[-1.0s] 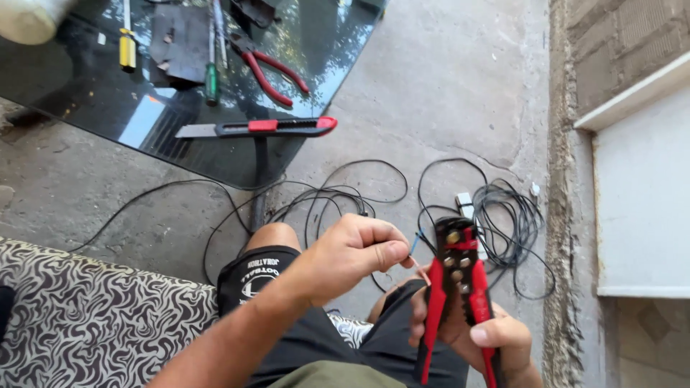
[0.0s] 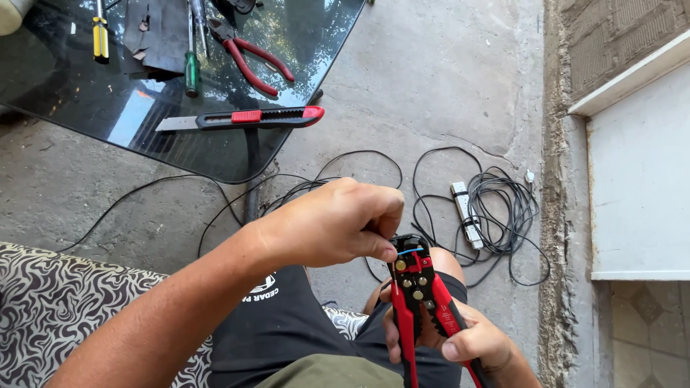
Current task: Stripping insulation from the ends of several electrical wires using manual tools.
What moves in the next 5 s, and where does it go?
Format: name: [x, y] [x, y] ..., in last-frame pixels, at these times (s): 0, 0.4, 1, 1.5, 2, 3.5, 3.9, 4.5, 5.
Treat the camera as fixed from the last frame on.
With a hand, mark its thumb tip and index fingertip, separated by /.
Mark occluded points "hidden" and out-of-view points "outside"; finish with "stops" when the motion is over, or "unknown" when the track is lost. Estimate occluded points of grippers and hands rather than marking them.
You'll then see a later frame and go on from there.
red and black wire stripper: [419, 295] [419, 294] [417, 286] [420, 282] [426, 278] outside outside stops
black cable with blue and brown wire ends: [401, 251] [401, 249] [397, 243] [401, 235] [404, 232] hidden hidden [393, 214] [393, 215]
left hand: [392, 259]/[376, 239] [390, 259]/[372, 241] [373, 233]/[377, 240] [377, 226]/[380, 238] [383, 223]/[383, 235] unknown
right hand: [449, 352]/[383, 295] [446, 350]/[381, 295] [432, 338]/[382, 286] [426, 333]/[386, 276] [420, 326]/[392, 280] outside outside [411, 219]/[414, 214] [476, 253]/[470, 257]

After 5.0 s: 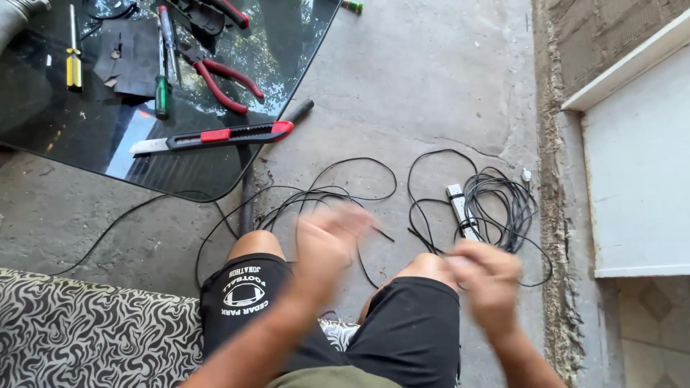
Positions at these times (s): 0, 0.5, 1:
black cable with blue and brown wire ends: [367, 224] [407, 259] hidden
left hand: [361, 229]/[373, 223] [404, 272]/[403, 280] outside
right hand: [454, 258]/[449, 262] [433, 246]/[431, 224] [400, 373]/[419, 382]

